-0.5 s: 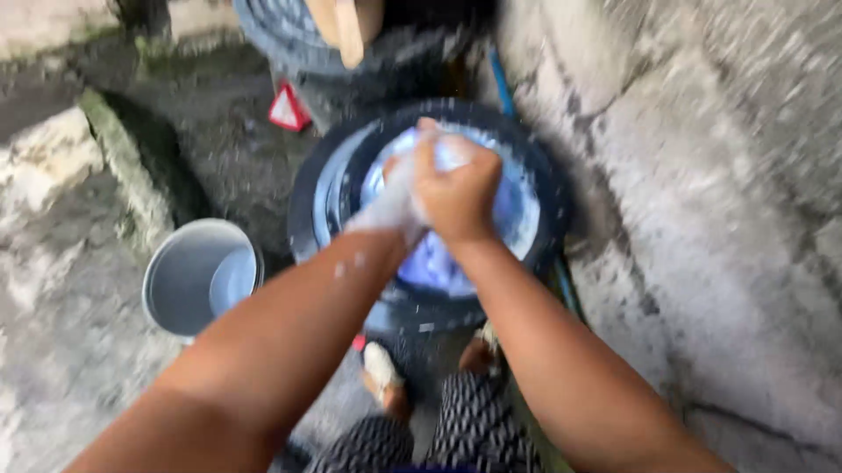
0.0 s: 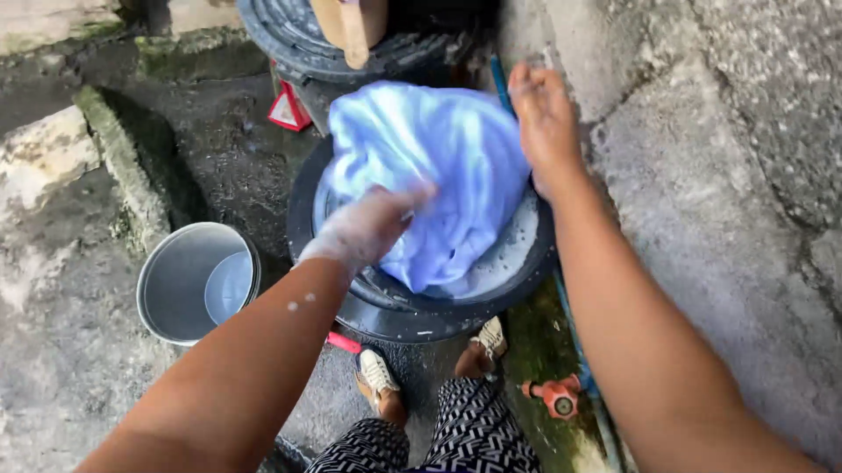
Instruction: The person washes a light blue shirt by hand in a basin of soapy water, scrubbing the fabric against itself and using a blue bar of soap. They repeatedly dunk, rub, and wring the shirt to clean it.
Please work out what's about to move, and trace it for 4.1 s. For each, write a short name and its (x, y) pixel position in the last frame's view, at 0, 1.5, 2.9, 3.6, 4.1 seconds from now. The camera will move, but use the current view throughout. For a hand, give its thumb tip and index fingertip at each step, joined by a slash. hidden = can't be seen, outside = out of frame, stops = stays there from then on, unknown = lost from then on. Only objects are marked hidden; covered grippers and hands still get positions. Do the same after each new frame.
light blue shirt: (428, 177) (434, 219) (414, 202) (428, 223) (391, 214)
left hand: (372, 119)/(408, 109) (455, 216)/(447, 217) (431, 186)/(444, 189) (399, 229)/(408, 223) (413, 240)/(419, 225)
right hand: (506, 84)/(505, 93) (445, 154)/(439, 166) (433, 155)/(439, 164) (457, 177)/(453, 154) (507, 182)/(494, 179)

